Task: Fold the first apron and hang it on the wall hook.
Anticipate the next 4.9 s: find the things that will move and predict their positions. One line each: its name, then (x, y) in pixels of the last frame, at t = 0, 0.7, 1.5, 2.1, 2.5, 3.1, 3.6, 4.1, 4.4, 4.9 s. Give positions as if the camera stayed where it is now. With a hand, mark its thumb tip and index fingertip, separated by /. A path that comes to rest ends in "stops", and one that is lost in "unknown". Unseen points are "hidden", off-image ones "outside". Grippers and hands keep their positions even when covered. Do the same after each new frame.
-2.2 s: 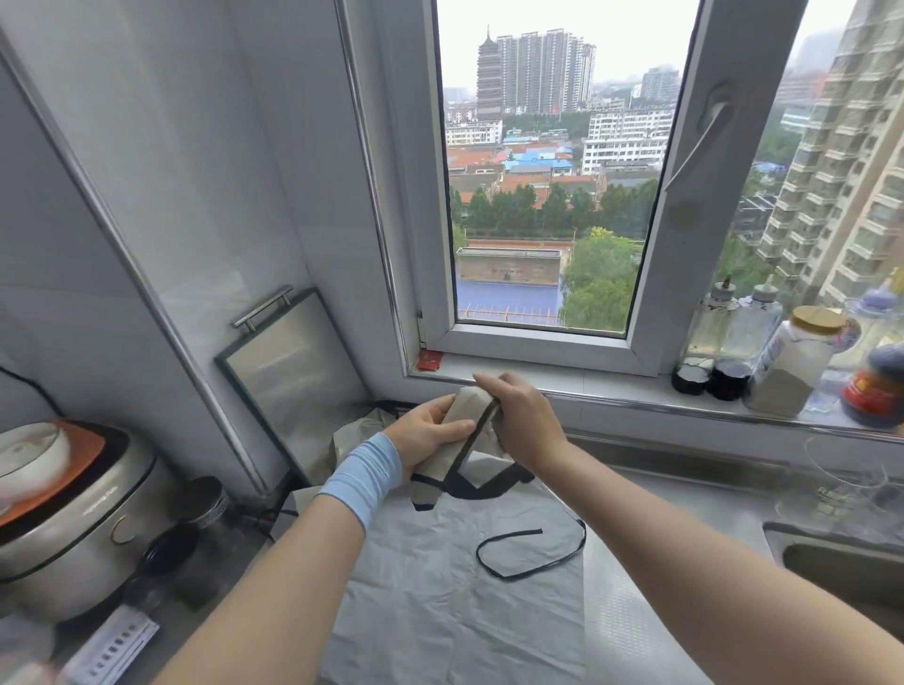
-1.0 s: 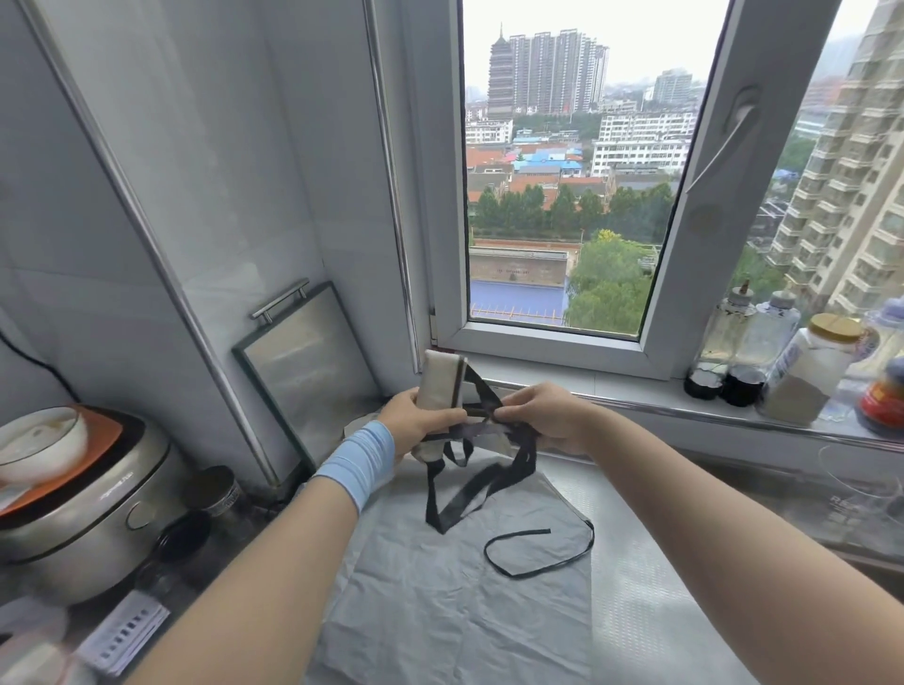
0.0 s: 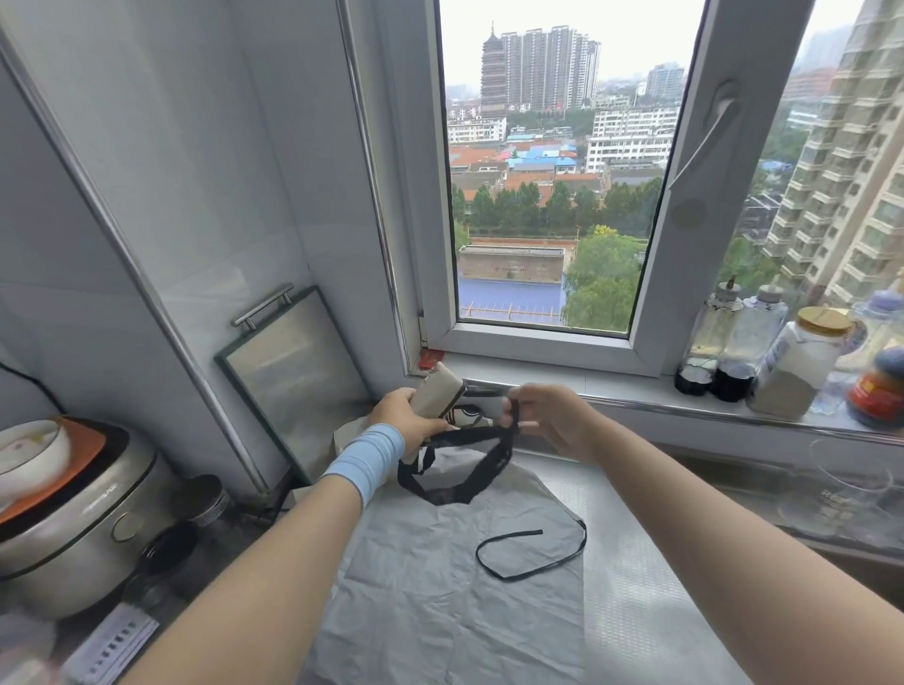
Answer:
rolled beige apron with black straps: (431, 410) (443, 400) (460, 503) (480, 576) (490, 576) (492, 571) (488, 575) stops
left hand: (452, 424)/(431, 410) (449, 408)/(440, 387) (473, 505)/(473, 507) (478, 554)/(460, 539) (480, 564)/(490, 560) (490, 574)/(506, 566) (499, 551)/(488, 543) (464, 550)/(468, 561) (464, 548)/(464, 554) (454, 547)/(459, 555)
right hand: (507, 405)/(502, 414) (471, 429)/(478, 420) (574, 494)/(578, 511) (584, 565)/(591, 563) (559, 537)/(558, 550) (542, 528)/(546, 541) (489, 529)/(493, 546) (500, 551)/(499, 559) (513, 546)/(494, 556) (496, 563)/(505, 575)

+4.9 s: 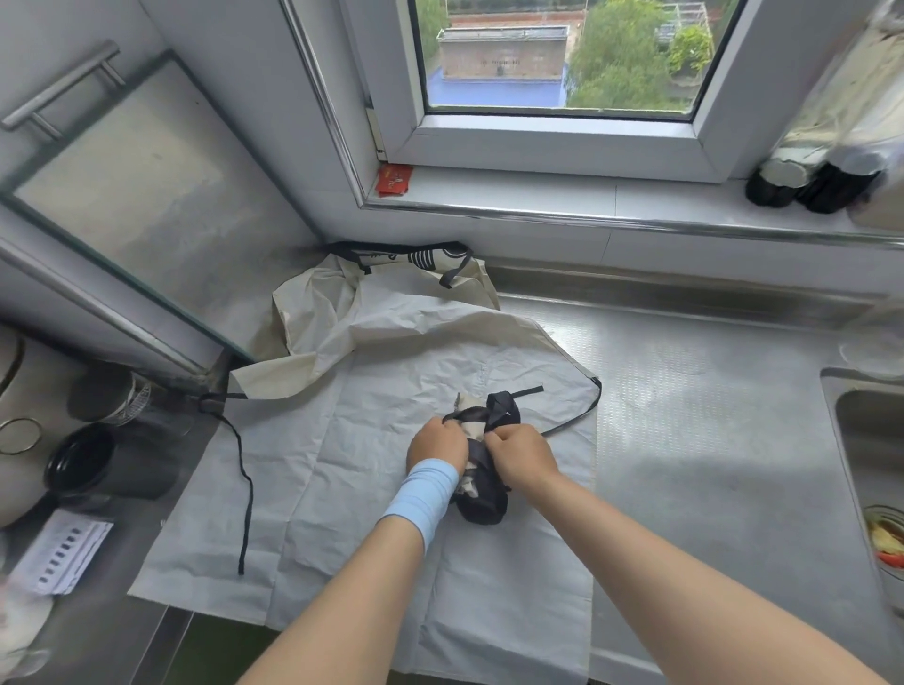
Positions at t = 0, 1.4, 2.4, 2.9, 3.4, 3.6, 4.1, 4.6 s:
rolled beige apron with black straps: (477, 458) (474, 418) (479, 417) (478, 421) (452, 421) (462, 429) (471, 429) (482, 432)
left hand: (441, 424)/(448, 429) (452, 397)/(473, 393) (462, 401)/(482, 396) (457, 402)/(478, 402) (435, 403)/(444, 392) (451, 402)/(467, 391) (458, 405)/(484, 404) (477, 402)/(497, 410)
right hand: (493, 439)/(504, 456) (519, 390)/(514, 399) (501, 405)/(506, 411) (504, 397)/(507, 415) (552, 373)/(555, 361) (499, 404)/(500, 394) (503, 398)/(511, 388) (516, 406)/(505, 389)

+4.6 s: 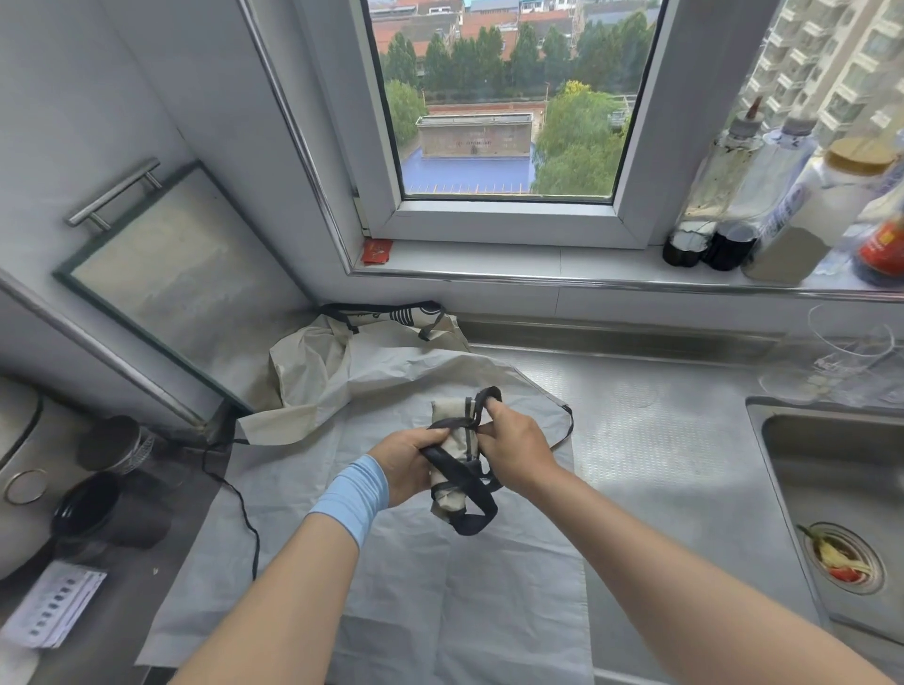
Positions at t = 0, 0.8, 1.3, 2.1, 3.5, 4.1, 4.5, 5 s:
rolled beige apron with black straps: (455, 459) (458, 457) (455, 481) (455, 493) (472, 523) (476, 521) (477, 522) (490, 523)
left hand: (449, 432)/(467, 439) (462, 471)/(457, 464) (469, 498)/(448, 473) (451, 485)/(462, 474) (462, 512)/(466, 496) (467, 513)/(470, 497) (467, 505)/(468, 491) (482, 495)/(492, 474)
right hand: (483, 435)/(473, 421) (477, 440)/(466, 409) (466, 487)/(451, 463) (464, 499)/(463, 479) (458, 501)/(463, 500) (478, 499)/(477, 512) (480, 501)/(477, 511) (490, 486)/(495, 495)

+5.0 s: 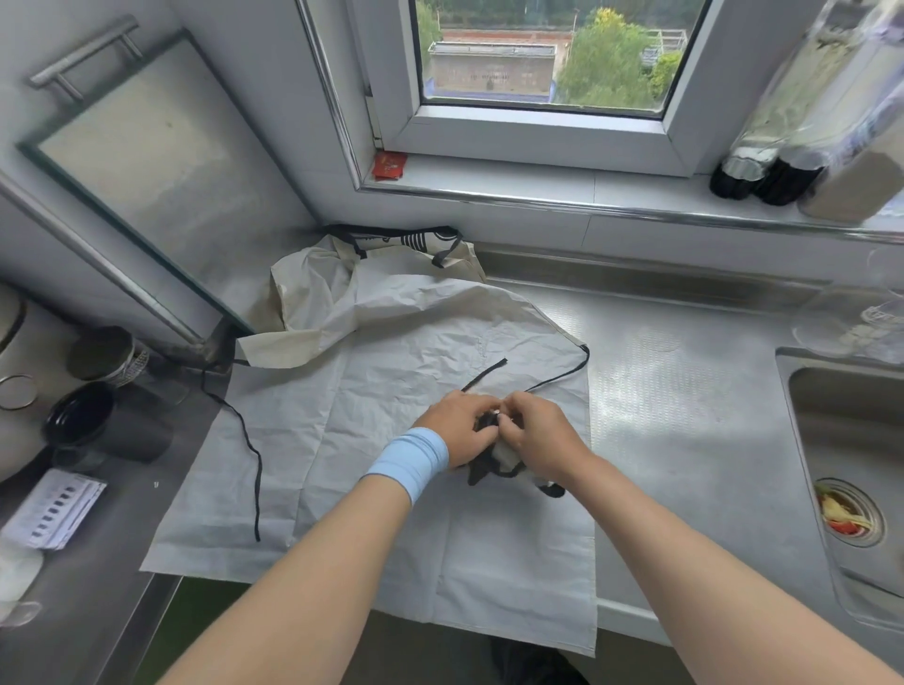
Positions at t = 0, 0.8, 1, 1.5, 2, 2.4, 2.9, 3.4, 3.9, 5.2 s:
rolled beige apron with black straps: (501, 455) (435, 276) (380, 252) (217, 174) outside outside outside hidden hidden hidden
left hand: (495, 427)/(506, 407) (417, 271)/(411, 261) (364, 247)/(363, 228) (192, 120)/(197, 145) outside outside unknown
right hand: (504, 419)/(508, 427) (423, 233)/(422, 228) (370, 212)/(368, 193) (177, 104)/(177, 82) outside outside unknown

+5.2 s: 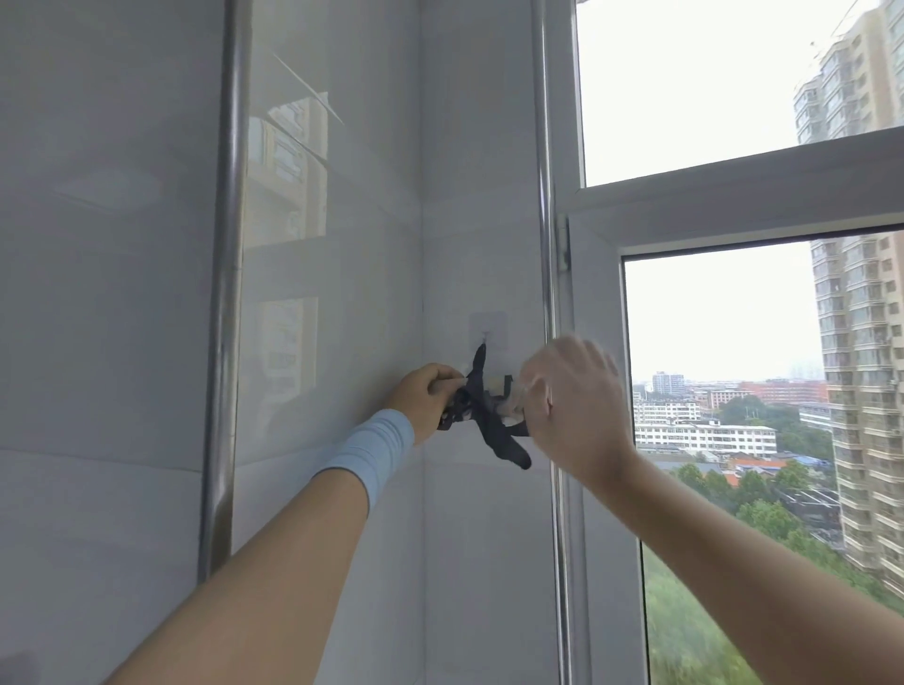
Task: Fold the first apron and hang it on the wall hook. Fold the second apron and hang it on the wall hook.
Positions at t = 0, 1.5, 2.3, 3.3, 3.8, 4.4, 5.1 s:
rolled beige apron with black straps: (490, 405) (496, 429) hidden hidden hidden hidden hidden
left hand: (456, 379)/(463, 386) (478, 563)/(488, 568) outside outside outside outside unknown
right hand: (543, 378)/(529, 380) (593, 563)/(570, 567) unknown

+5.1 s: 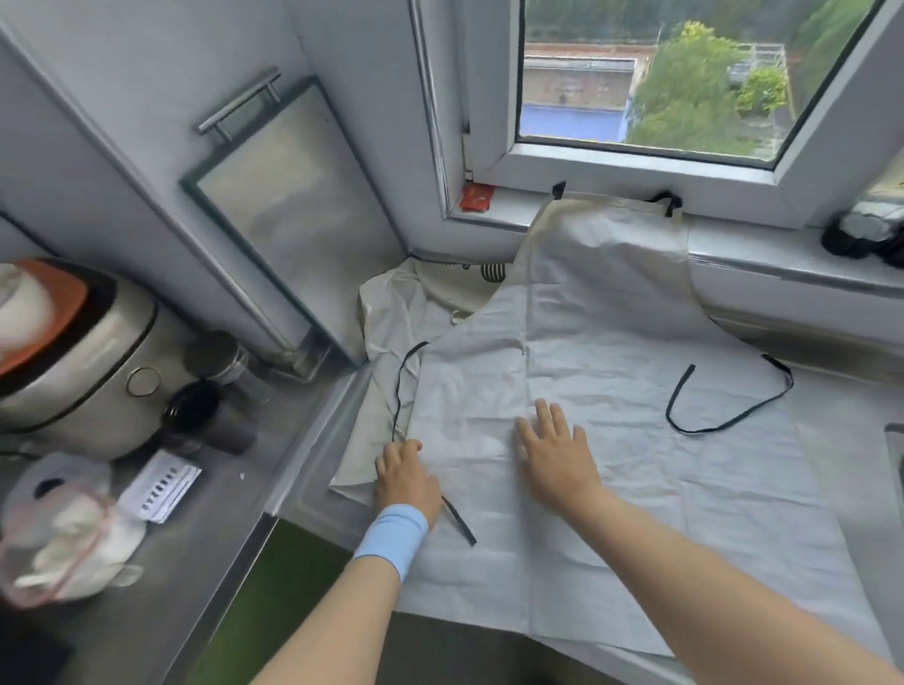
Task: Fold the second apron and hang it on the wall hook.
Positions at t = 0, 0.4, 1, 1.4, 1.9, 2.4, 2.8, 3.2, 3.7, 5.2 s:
large beige and grey apron with black ties: (600, 417) (598, 449) (622, 483) (639, 472) (625, 455) (597, 415) (597, 415) (613, 418) (616, 440) (564, 400)
left hand: (428, 473)/(417, 443) (420, 549)/(396, 537) (549, 526)/(546, 479) (604, 523)/(609, 504) (561, 508)/(551, 459) (565, 510)/(558, 432) (620, 517)/(623, 470) (626, 553)/(629, 484) (666, 506)/(651, 481) (559, 416)/(554, 404)
right hand: (537, 454)/(524, 415) (506, 544)/(515, 502) (564, 470)/(550, 486) (679, 544)/(681, 548) (612, 531)/(607, 486) (593, 489)/(594, 440) (692, 527)/(742, 486) (709, 540)/(746, 530) (715, 519)/(709, 502) (642, 338)/(664, 325)

